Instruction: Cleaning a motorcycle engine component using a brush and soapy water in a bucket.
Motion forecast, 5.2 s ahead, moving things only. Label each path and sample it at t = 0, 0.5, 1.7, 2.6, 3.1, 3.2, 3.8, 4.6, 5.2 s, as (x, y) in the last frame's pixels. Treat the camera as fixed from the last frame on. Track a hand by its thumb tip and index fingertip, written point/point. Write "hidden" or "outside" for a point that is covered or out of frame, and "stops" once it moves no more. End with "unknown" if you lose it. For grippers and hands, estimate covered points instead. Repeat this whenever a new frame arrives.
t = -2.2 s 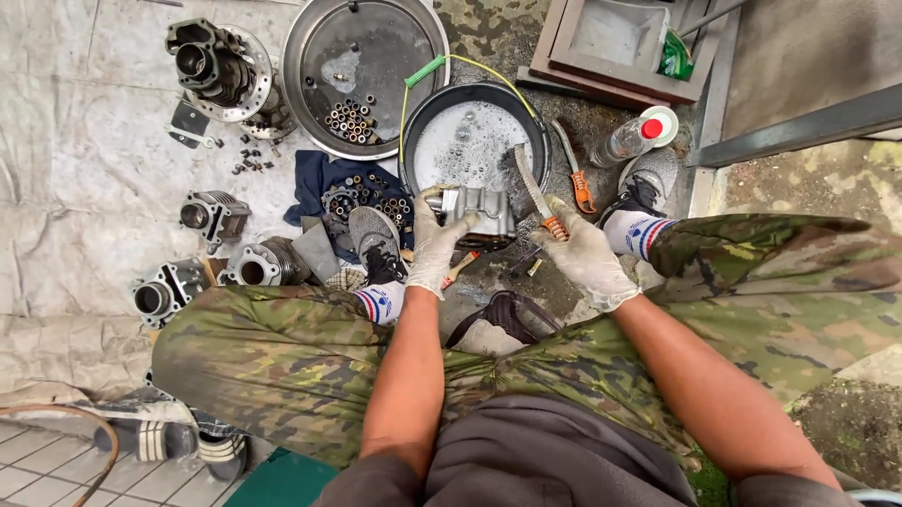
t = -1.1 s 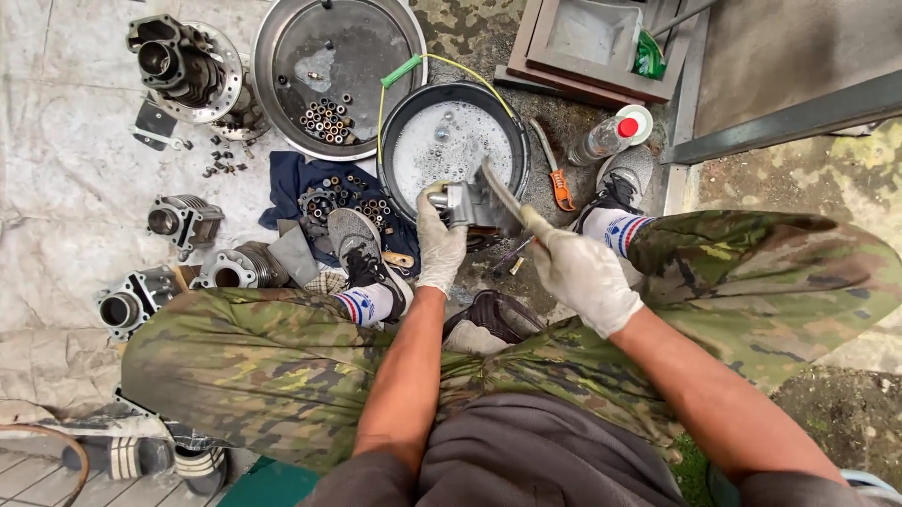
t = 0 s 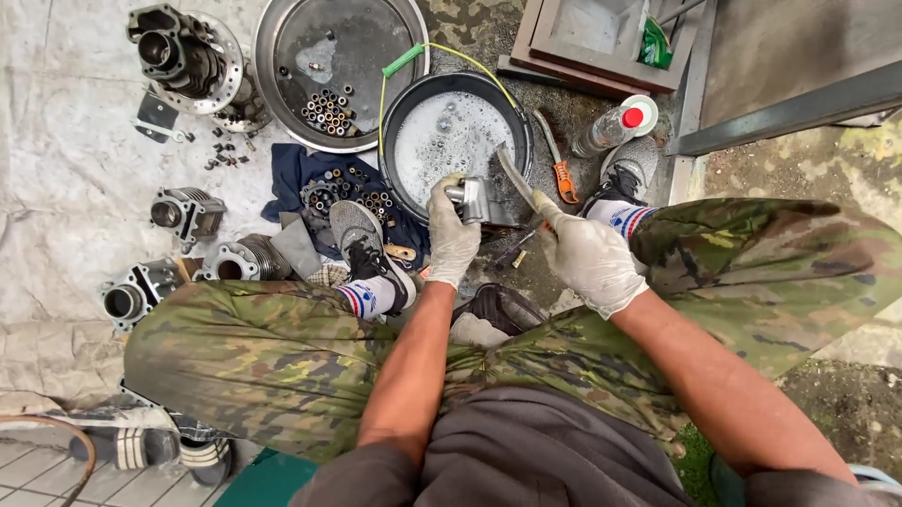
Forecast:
orange-handled wire brush: (531, 197) (532, 212) (542, 224) (533, 217) (529, 214) (532, 227) (537, 237) (541, 230) (542, 216)
left hand: (475, 201)/(456, 185) (477, 203)/(462, 184) (452, 198)/(434, 178) (475, 195)/(456, 179) (488, 201)/(472, 180) (485, 202)/(469, 180) (488, 208)/(478, 183) (488, 206)/(481, 181) (484, 203)/(469, 174)
right hand: (542, 234)/(538, 203) (548, 253)/(539, 213) (558, 271)/(561, 233) (548, 256)/(545, 216) (547, 254)/(549, 227) (552, 261)/(551, 236) (565, 289)/(557, 254) (592, 268)/(557, 228) (554, 236)/(557, 213)

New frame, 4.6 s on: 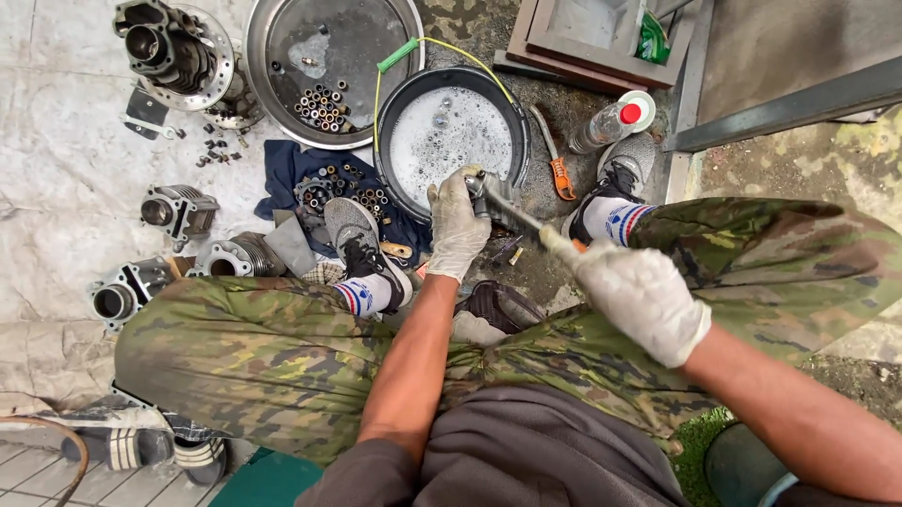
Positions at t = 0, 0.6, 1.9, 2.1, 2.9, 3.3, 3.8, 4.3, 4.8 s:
finned metal cylinder head: (488, 200) (484, 193) (479, 191) (484, 193) (488, 191) (490, 196) (480, 195) (462, 184) (457, 166)
orange-handled wire brush: (537, 227) (538, 212) (533, 223) (555, 223) (524, 202) (523, 194) (517, 202) (570, 124) (576, 87)
left hand: (482, 202)/(475, 177) (478, 199)/(463, 170) (464, 199)/(448, 172) (473, 195)/(457, 171) (476, 200)/(462, 177) (483, 204)/(468, 176) (472, 200)/(458, 178) (455, 196)/(434, 162) (456, 162)/(439, 136)
right hand: (588, 266)/(553, 225) (550, 233)/(553, 209) (544, 258)/(539, 225) (565, 265)/(568, 231) (536, 238)/(533, 199) (532, 233)/(532, 192) (527, 239)/(522, 199) (580, 169)/(579, 126) (608, 120)/(604, 72)

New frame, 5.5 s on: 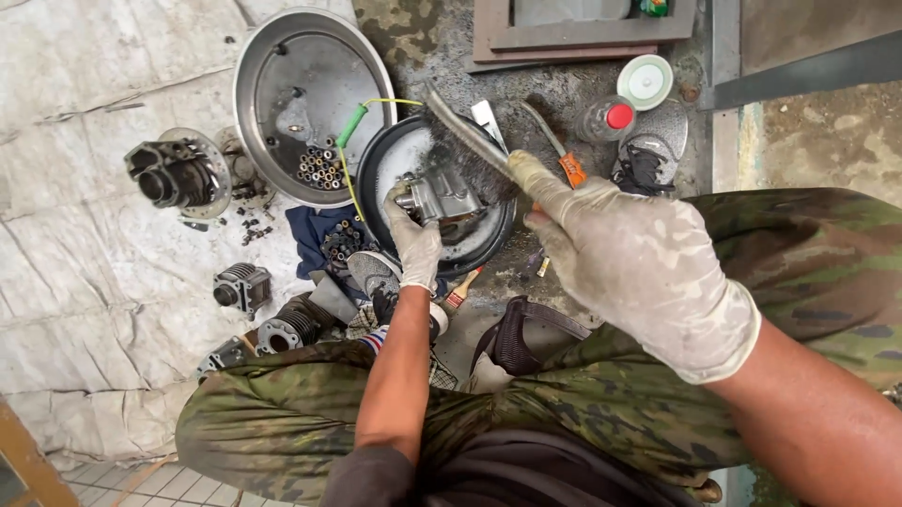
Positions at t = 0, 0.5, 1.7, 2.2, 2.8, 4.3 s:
finned metal cylinder head: (443, 197) (442, 220) (451, 248) (452, 255) (456, 242) (443, 259)
orange-handled wire brush: (503, 165) (514, 183) (483, 241) (475, 207) (487, 192) (490, 228)
left hand: (426, 221)/(404, 186) (436, 230)/(403, 208) (443, 257)/(426, 232) (447, 257)/(425, 246) (453, 251)/(419, 243) (466, 261)/(432, 228)
right hand: (538, 219)/(524, 157) (539, 230)/(530, 176) (494, 275)/(491, 230) (470, 236)/(481, 217) (474, 209)/(489, 197) (490, 276)/(501, 231)

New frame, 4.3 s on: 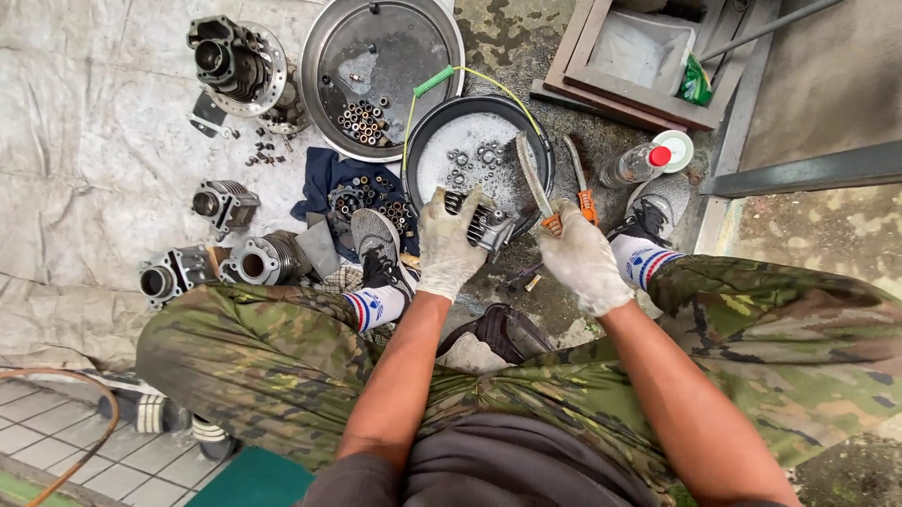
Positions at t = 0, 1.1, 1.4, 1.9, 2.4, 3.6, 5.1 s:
orange-handled wire brush: (541, 199) (522, 237) (557, 226) (534, 225) (522, 217) (520, 236) (499, 208)
left hand: (495, 231)/(478, 190) (473, 235)/(478, 197) (483, 231)/(490, 206) (480, 233)/(483, 197) (480, 236)/(497, 196) (450, 245)/(477, 188) (463, 247)/(475, 208)
right hand: (528, 239)/(544, 208) (533, 289)/(528, 236) (552, 264)/(569, 227) (541, 263)/(546, 221) (532, 267)/(526, 222) (530, 272)/(528, 239) (510, 259)/(508, 211)

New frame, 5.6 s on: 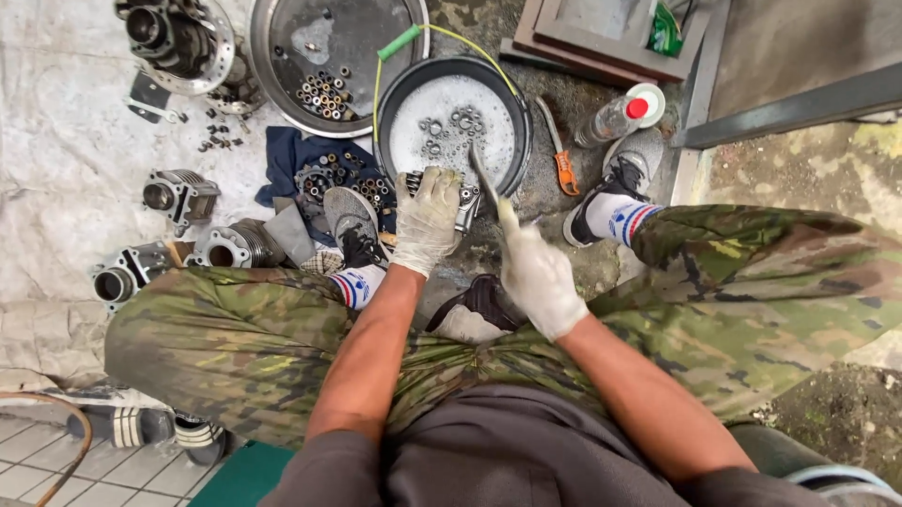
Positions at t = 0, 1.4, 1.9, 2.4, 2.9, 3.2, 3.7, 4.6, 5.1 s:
orange-handled wire brush: (496, 199) (498, 209) (506, 173) (487, 190) (517, 201) (489, 188) (520, 194) (498, 201) (481, 178)
left hand: (451, 194)/(460, 179) (450, 203)/(461, 172) (452, 197)/(458, 168) (450, 205)/(453, 168) (447, 200)/(456, 164) (449, 190)/(457, 165) (445, 198)/(458, 168) (441, 236)/(431, 168) (443, 235)/(428, 161)
right hand: (508, 251)/(502, 201) (520, 265)/(511, 214) (518, 228)/(517, 179) (507, 252)/(497, 198) (525, 254)/(529, 203) (506, 249)/(499, 195) (517, 234)/(521, 195) (504, 224)/(499, 194) (496, 217)/(489, 181)

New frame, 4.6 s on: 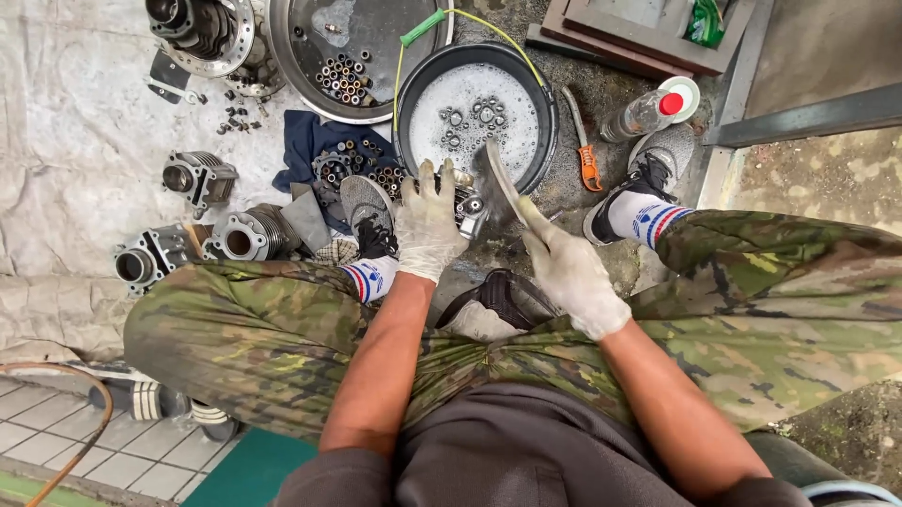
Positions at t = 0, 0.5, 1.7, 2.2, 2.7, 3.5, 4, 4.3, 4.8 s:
finned metal cylinder head: (454, 207) (455, 204) (457, 202) (460, 192) (454, 189) (466, 171) (460, 196) (455, 197) (449, 203)
orange-handled wire brush: (516, 204) (500, 180) (496, 195) (502, 167) (516, 174) (538, 161) (504, 186) (505, 183) (491, 151)
left hand: (454, 236)/(447, 167) (456, 234)/(444, 159) (458, 232)/(449, 162) (461, 213)/(449, 162) (432, 215)/(443, 159) (457, 193)/(450, 144) (443, 210)/(455, 174) (447, 208)/(431, 141) (441, 233)/(421, 165)
right hand: (521, 228)/(517, 197) (513, 221)/(508, 183) (524, 251)/(507, 202) (514, 215)/(512, 166) (516, 203)/(521, 167) (533, 187)/(542, 153) (515, 217)/(511, 184) (513, 215)/(511, 182) (506, 180)/(491, 149)

